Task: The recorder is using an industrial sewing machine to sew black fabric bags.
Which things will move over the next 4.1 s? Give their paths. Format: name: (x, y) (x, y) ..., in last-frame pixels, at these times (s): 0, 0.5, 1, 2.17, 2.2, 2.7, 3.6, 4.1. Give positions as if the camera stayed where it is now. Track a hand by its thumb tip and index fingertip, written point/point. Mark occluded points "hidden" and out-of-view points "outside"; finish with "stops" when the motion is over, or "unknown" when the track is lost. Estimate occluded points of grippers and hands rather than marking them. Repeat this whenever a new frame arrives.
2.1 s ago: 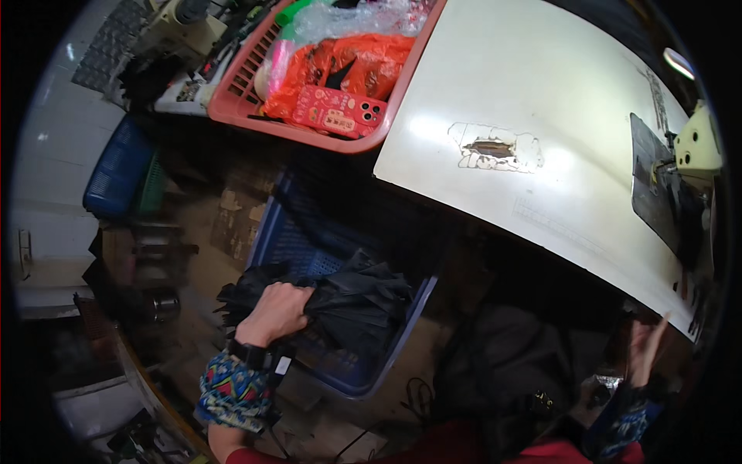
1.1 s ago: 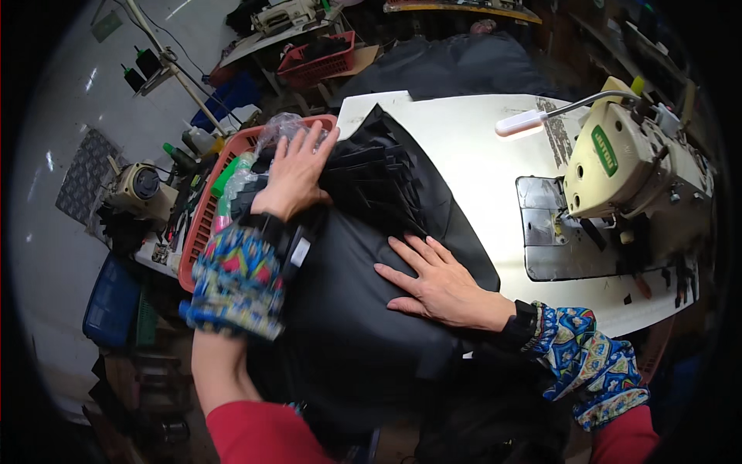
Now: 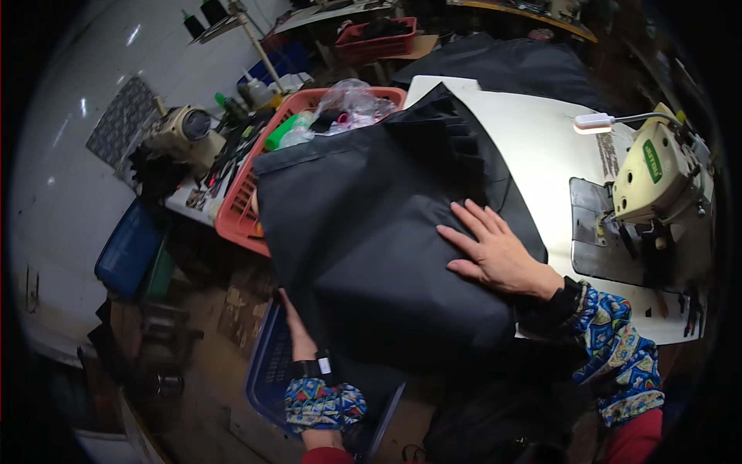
thick stack of black fabric panels: (388, 238) (405, 269) (456, 236) (450, 178) (440, 178) (493, 186) (301, 177) (320, 168)
left hand: (281, 293)/(296, 281) (336, 342)/(340, 324) (398, 293)/(388, 284) (385, 293)/(417, 268) (386, 291)/(418, 266) (376, 264)/(390, 246) (190, 152)/(178, 138) (357, 255)/(352, 215)
right hand: (450, 269)/(444, 227) (467, 261)/(449, 224) (447, 359)/(447, 270) (475, 296)/(472, 276) (466, 297)/(465, 277) (608, 124)/(542, 49) (369, 194)/(377, 185) (345, 206)/(346, 209)

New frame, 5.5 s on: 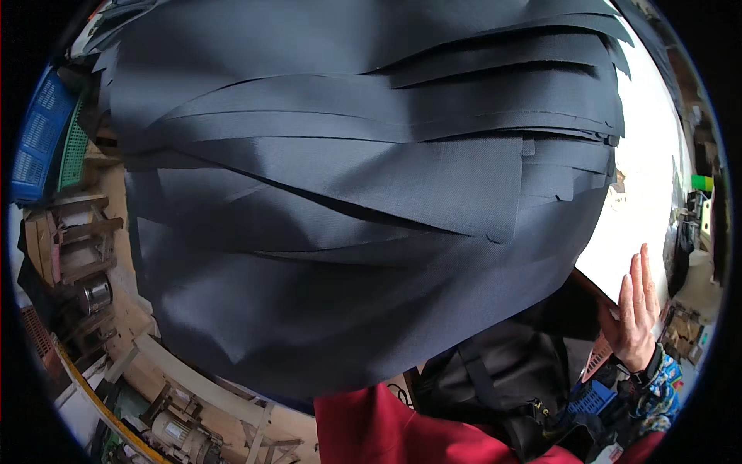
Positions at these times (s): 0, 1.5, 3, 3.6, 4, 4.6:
right hand: (617, 299)/(625, 271) outside/(538, 425) (514, 273)/(471, 226) (565, 90)/(535, 69) (598, 276)/(595, 246) (599, 294)/(597, 265)

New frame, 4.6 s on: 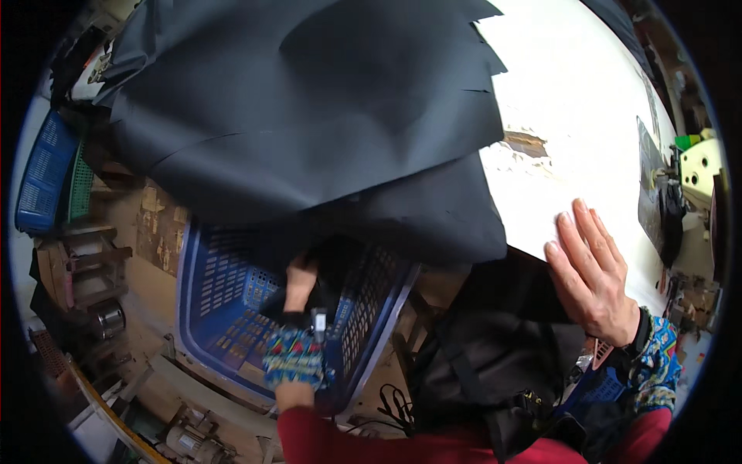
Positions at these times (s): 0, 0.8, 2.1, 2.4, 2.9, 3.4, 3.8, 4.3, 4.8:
black hemmed fabric panel: (313, 273) (592, 252) (574, 352) (597, 394) (526, 278) (541, 224) (575, 256) (596, 215) (606, 224)
black hemmed fabric panel: hidden hidden (325, 25) (511, 126) (556, 110) (571, 91) (605, 147) (604, 142) (602, 204)
left hand: (313, 256)/(315, 252) (602, 272)/(631, 236) (427, 94)/(406, 64) (559, 298)/(586, 253) (568, 319)/(637, 253) (556, 167)/(557, 107) (579, 222)/(595, 216) (609, 189)/(613, 177) (615, 207)/(620, 201)
right hand: (561, 271)/(548, 241) (598, 222)/(584, 230) (610, 303)/(613, 298) (610, 346)/(615, 341) (579, 176)/(579, 172) (606, 200)/(609, 161) (596, 295)/(619, 258) (592, 318)/(610, 286) (601, 324)/(610, 295)

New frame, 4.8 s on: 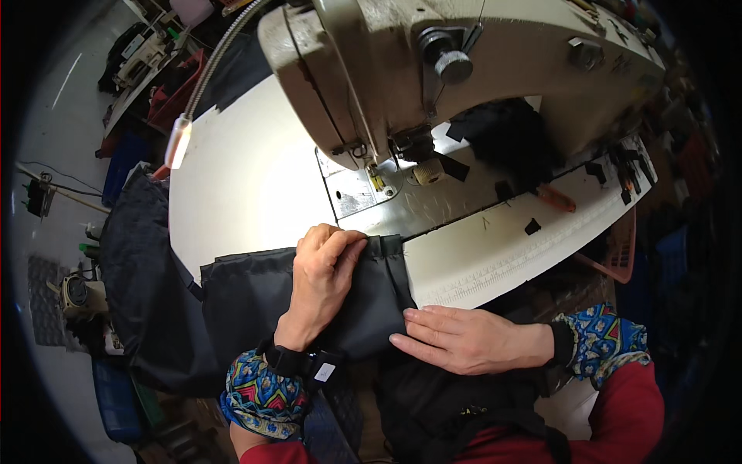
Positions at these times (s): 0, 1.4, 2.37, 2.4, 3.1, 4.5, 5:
black hemmed fabric panel: (307, 307) (312, 299) (310, 275) (306, 276) (317, 258) (356, 351) (324, 330)
black hemmed fabric panel: (296, 296) (301, 293) (301, 272) (298, 274) (312, 253) (353, 344) (324, 325)
left hand: (362, 247)/(360, 238) (381, 244)/(376, 236) (371, 219)/(367, 190) (380, 238)/(378, 207) (399, 247)/(405, 212) (418, 446)/(431, 440) (418, 334)/(415, 306)
right hand: (434, 351)/(396, 335) (436, 299)/(407, 277) (505, 207)/(474, 186) (529, 200)/(503, 179) (621, 181)/(621, 150) (460, 403)/(454, 393) (464, 420)/(450, 416)

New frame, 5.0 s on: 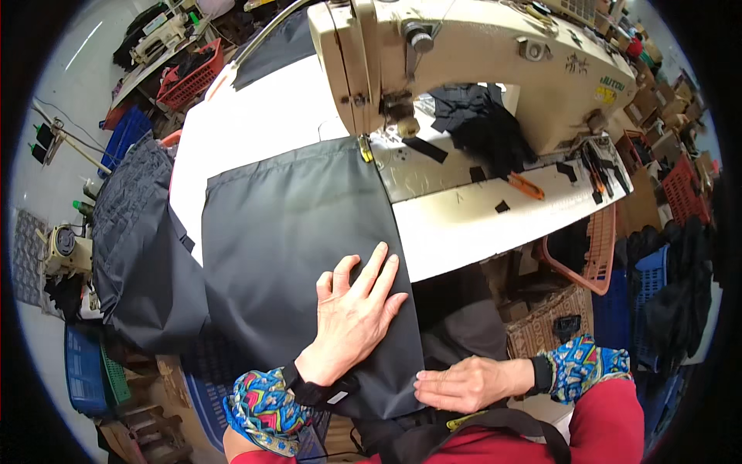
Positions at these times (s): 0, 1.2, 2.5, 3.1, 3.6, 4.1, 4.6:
black hemmed fabric panel: (307, 267) (298, 180) (297, 154) (297, 154) (297, 154) (290, 150) (297, 156)
black hemmed fabric panel: (307, 267) (298, 180) (297, 154) (297, 154) (297, 154) (290, 150) (297, 156)
short black webbing strip: (425, 148) (425, 148) (386, 271) (412, 298) (391, 286) (384, 225) (378, 173)
left hand: (394, 297)/(393, 266) (382, 312)/(387, 266) (387, 301)/(392, 299) (399, 316)/(409, 318) (378, 302)/(377, 299) (362, 222)/(365, 211) (341, 197)/(339, 165)
right hand: (437, 396)/(422, 390) (415, 278)/(398, 266) (428, 301)/(411, 276) (417, 311)/(421, 301) (411, 275)/(408, 261) (383, 178)/(381, 180) (403, 212)/(391, 196)

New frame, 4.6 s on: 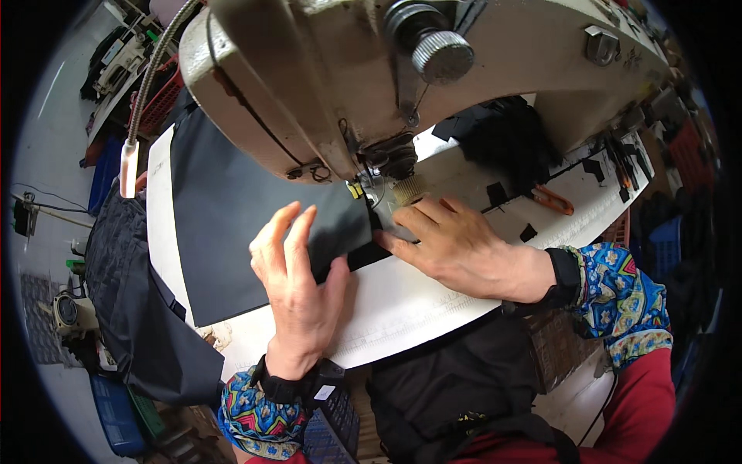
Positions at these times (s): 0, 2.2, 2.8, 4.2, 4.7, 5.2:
black fabric bag piece: hidden (162, 265) (244, 333) (290, 303) (292, 291) (289, 281)
left hand: (332, 250)/(322, 217) (192, 421)/(183, 408) (221, 429)/(194, 404) (346, 209)/(339, 207) (340, 204)/(331, 184) (371, 256)/(376, 224)
right hand: (409, 254)/(393, 236) (285, 374)/(235, 365) (325, 360)/(303, 330) (414, 234)/(379, 220) (498, 213)/(472, 202) (601, 176)/(594, 145)

